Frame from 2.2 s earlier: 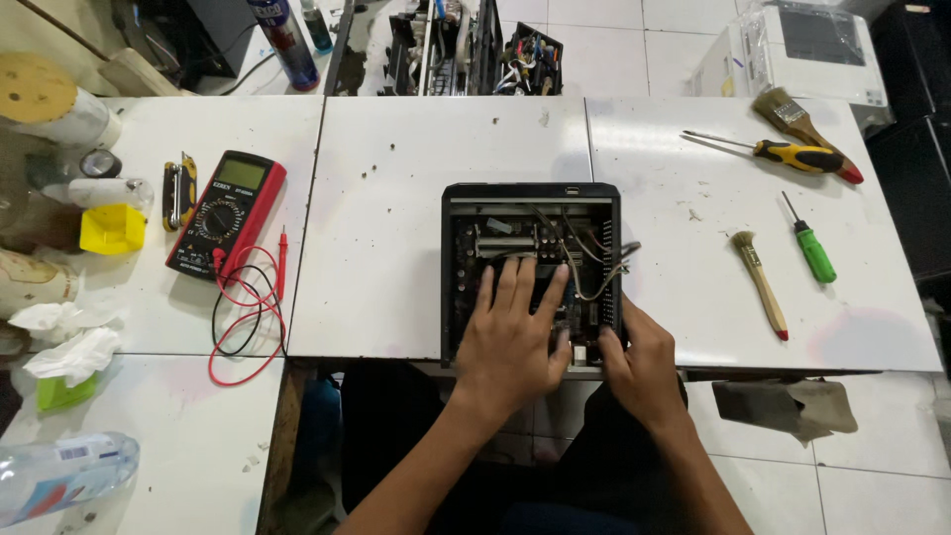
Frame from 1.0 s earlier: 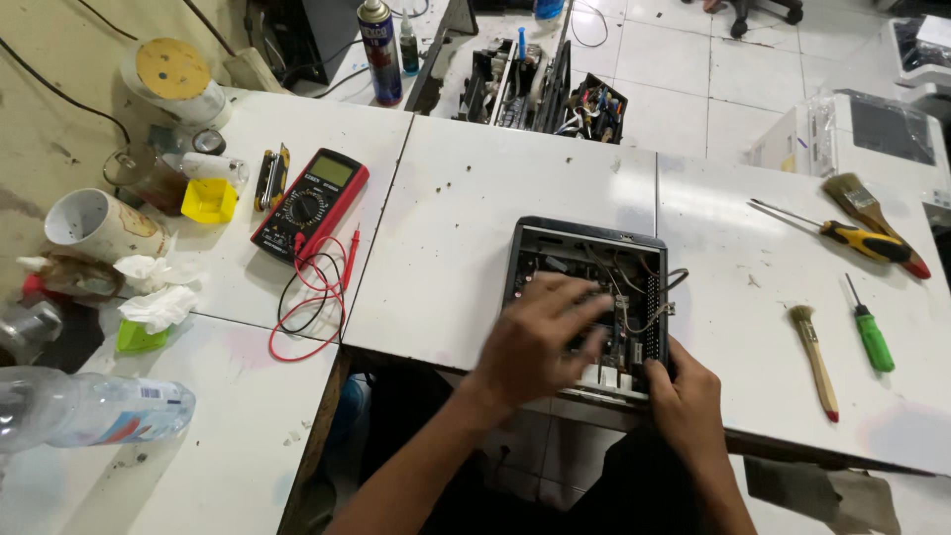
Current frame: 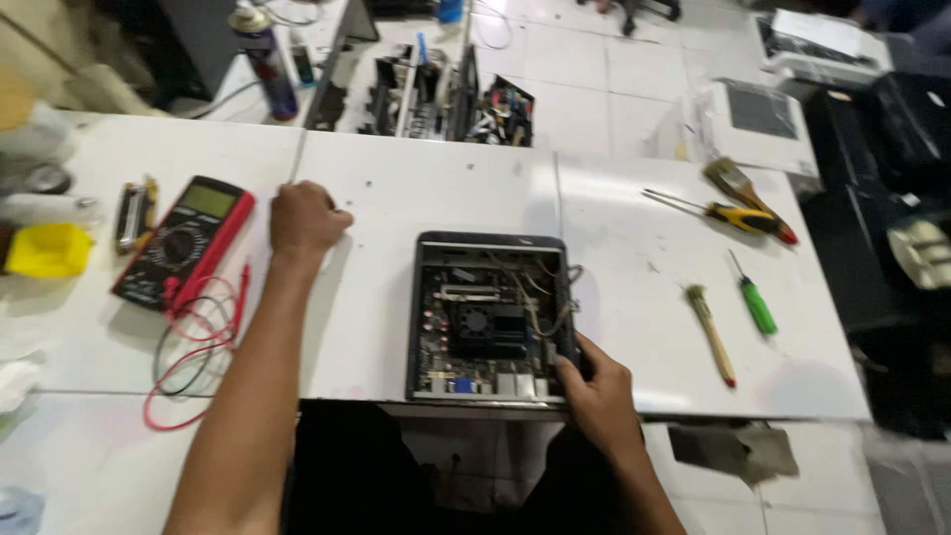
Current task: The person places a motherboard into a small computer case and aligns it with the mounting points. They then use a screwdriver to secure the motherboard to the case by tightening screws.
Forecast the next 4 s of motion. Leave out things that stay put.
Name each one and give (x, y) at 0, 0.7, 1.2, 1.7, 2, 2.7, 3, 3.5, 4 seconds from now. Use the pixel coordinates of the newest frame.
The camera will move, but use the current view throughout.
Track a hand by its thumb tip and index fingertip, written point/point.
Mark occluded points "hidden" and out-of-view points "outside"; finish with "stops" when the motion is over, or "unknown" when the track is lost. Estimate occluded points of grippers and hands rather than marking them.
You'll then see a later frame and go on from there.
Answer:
yellow and black screwdriver: (725, 214) (707, 206) (633, 297) (592, 510) outside outside outside (567, 525) (547, 456)
small screw: hidden hidden (453, 316) (460, 406) (478, 444) outside outside (498, 459) (474, 346)
left hand: (339, 212)/(330, 209) (354, 249)/(344, 234) (437, 327)/(436, 311) (451, 417)/(461, 398) (473, 462)/(468, 441) outside outside (494, 468)/(498, 434) (506, 407)/(516, 393)
right hand: (561, 357)/(560, 328) (717, 227)/(729, 193) (644, 311)/(627, 285) (597, 511)/(574, 466) (603, 532)/(580, 489) outside/(598, 525) outside/(560, 531) (578, 529)/(553, 484) (564, 483)/(547, 415)

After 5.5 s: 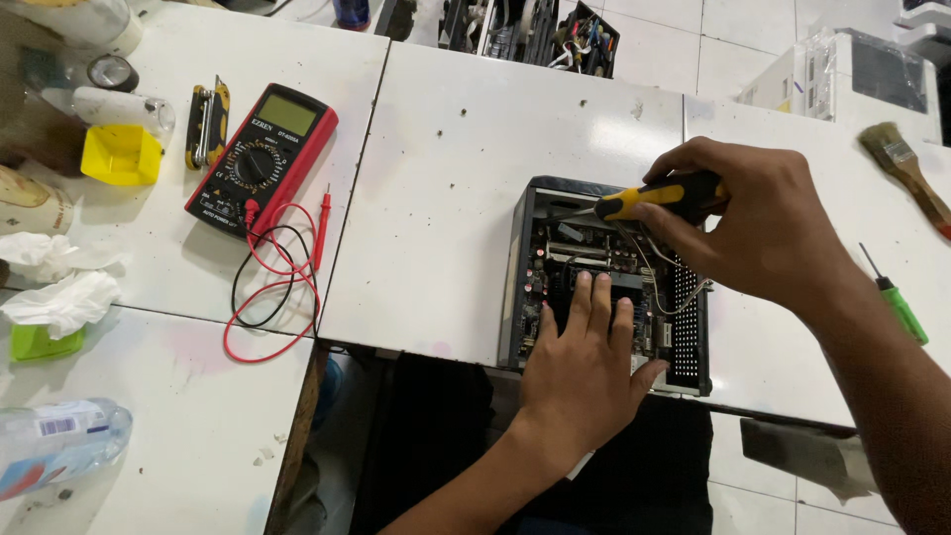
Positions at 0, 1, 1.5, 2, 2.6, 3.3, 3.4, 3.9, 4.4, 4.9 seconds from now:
yellow and black screwdriver: (627, 204) (621, 191) (639, 191) (762, 227) (820, 297) (761, 265) (744, 237) (736, 220) (746, 231) (735, 285)
small screw: hidden hidden hidden (571, 264) (613, 309) (592, 293) (580, 272) (574, 258) (579, 267) (579, 292)
left hand: (664, 364)/(624, 300) (663, 366)/(624, 300) (661, 368)/(624, 303) (570, 289)/(544, 237) (610, 320)/(608, 299) (590, 308)/(583, 242) (582, 296)/(575, 222) (571, 263)/(567, 210) (567, 269)/(576, 218) (548, 285)/(580, 225)
right hand: (636, 218)/(655, 179) (633, 199)/(650, 164) (660, 198)/(681, 152) (823, 224)/(849, 174) (890, 318)/(913, 250) (757, 251)/(789, 235) (751, 212)/(774, 207) (758, 180)/(781, 181) (771, 196)/(792, 194) (723, 273)/(755, 258)

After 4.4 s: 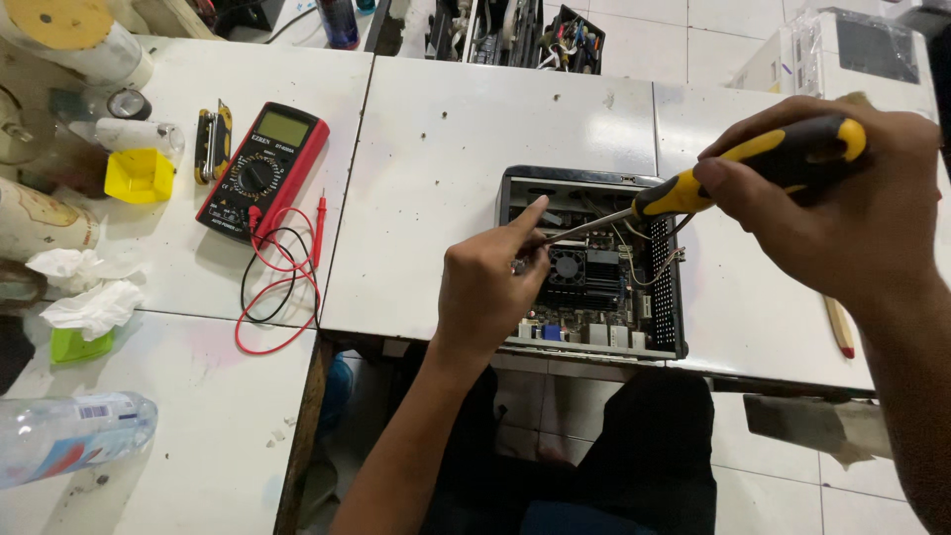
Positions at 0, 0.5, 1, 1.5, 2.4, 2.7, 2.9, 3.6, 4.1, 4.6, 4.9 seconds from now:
yellow and black screwdriver: (684, 192) (666, 236) (666, 196) (608, 168) (582, 163) (564, 159) (552, 144) (544, 130) (547, 118) stops
small screw: (545, 241) (544, 262) (537, 240) (532, 205) hidden hidden hidden hidden hidden hidden hidden
left hand: (540, 247)/(542, 198) (525, 264)/(548, 205) (533, 254)/(522, 181) (488, 214)/(492, 201) (504, 224)/(500, 206) (506, 225)/(500, 206) (516, 207)/(503, 181) (566, 163)/(551, 142) (568, 150)/(557, 126) (580, 165)/(562, 121) (561, 147)/(546, 143)
right hand: (700, 158)/(719, 154) (654, 226)/(682, 210) (668, 176)/(695, 173) (606, 147)/(625, 144) (566, 145)/(586, 146) (546, 143)/(571, 144) (525, 139)/(553, 143) (541, 114)/(538, 76) (538, 105)/(549, 62) (563, 107)/(554, 68) (568, 115)/(548, 76)

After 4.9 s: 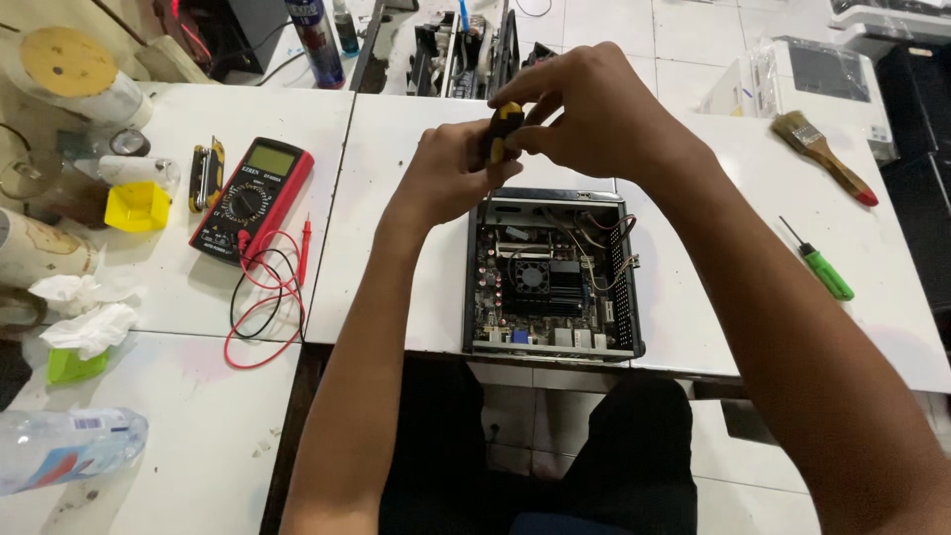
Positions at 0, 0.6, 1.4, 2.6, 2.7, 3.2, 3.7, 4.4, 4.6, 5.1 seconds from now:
yellow and black screwdriver: (499, 143) (503, 139) (506, 138) (510, 138) (514, 135) (511, 125) (506, 141) (506, 143) (508, 141) (507, 135)
left hand: (515, 168)/(501, 165) (542, 173)/(519, 126) (512, 167)/(513, 147) (534, 172)/(509, 138) (528, 157)/(510, 147) (517, 159)/(507, 159) (512, 164)/(505, 169) (523, 163)/(517, 148) (529, 155)/(516, 137) (520, 158)/(506, 142)
right hand: (515, 140)/(495, 107) (498, 109)/(494, 100) (514, 143)/(494, 111) (498, 119)/(509, 98) (496, 118)/(508, 98) (488, 131)/(510, 97) (494, 134)/(498, 102) (514, 133)/(504, 99) (504, 130)/(506, 103) (500, 133)/(500, 96)

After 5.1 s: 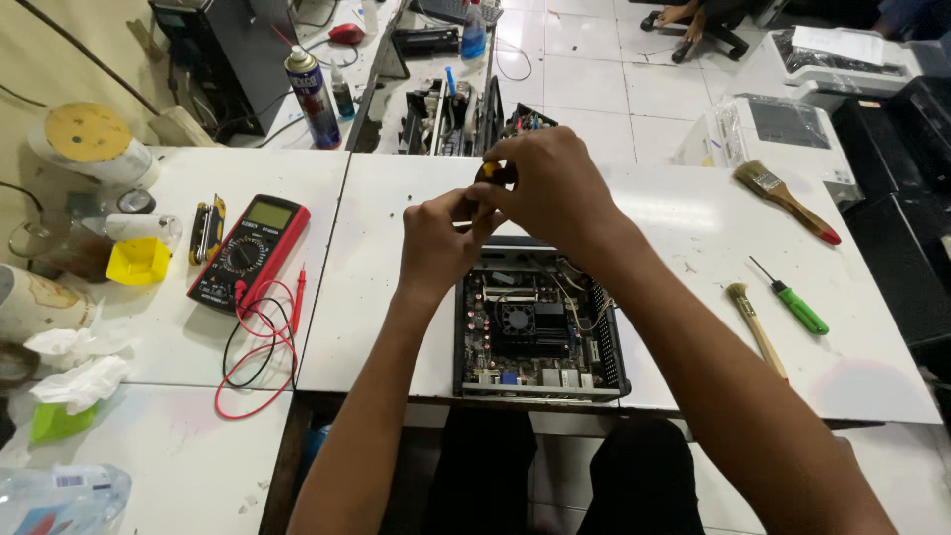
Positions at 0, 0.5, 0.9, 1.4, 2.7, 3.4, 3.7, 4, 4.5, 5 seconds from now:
yellow and black screwdriver: (487, 193) (476, 201) (485, 209) (486, 204) (492, 191) (499, 194) (493, 196) (517, 203) (484, 188) (463, 184)
left hand: (500, 213)/(487, 199) (500, 218)/(483, 205) (512, 231)/(492, 201) (511, 225)/(487, 226) (515, 202)/(496, 178) (515, 185)/(501, 195) (529, 176)/(503, 211) (551, 192)/(519, 221) (507, 157)/(504, 196) (483, 159)/(494, 203)
right hand: (480, 193)/(479, 161) (478, 196)/(474, 163) (484, 187)/(489, 180) (494, 200)/(482, 181) (501, 204)/(480, 171) (558, 240)/(577, 244) stops

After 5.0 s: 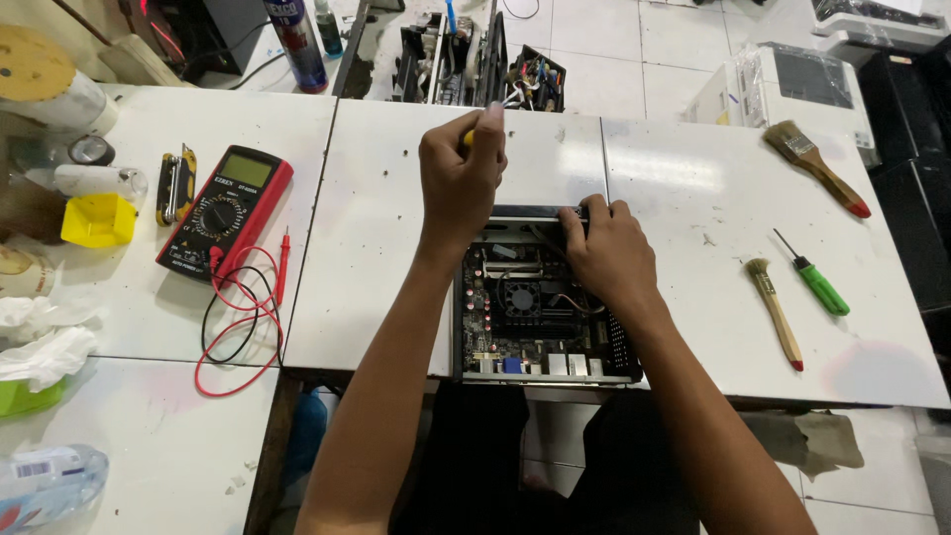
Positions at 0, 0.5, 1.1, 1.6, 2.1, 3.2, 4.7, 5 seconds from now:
yellow and black screwdriver: (470, 141) (486, 139) (496, 143) (491, 136) (490, 134) (471, 153) (437, 141) (484, 142)
left hand: (496, 111)/(506, 165) (520, 126)/(520, 166) (521, 98)/(523, 156) (506, 93)/(513, 152) (510, 91)/(519, 154) (506, 108)/(519, 128) (447, 120)/(468, 148) (504, 109)/(507, 154)
right hand: (565, 207)/(585, 212) (567, 208)/(586, 213) (564, 209)/(586, 213) (566, 212)/(587, 217) (543, 259)/(585, 214) (553, 240)/(562, 201) (547, 240)/(565, 202) (557, 239)/(565, 201)

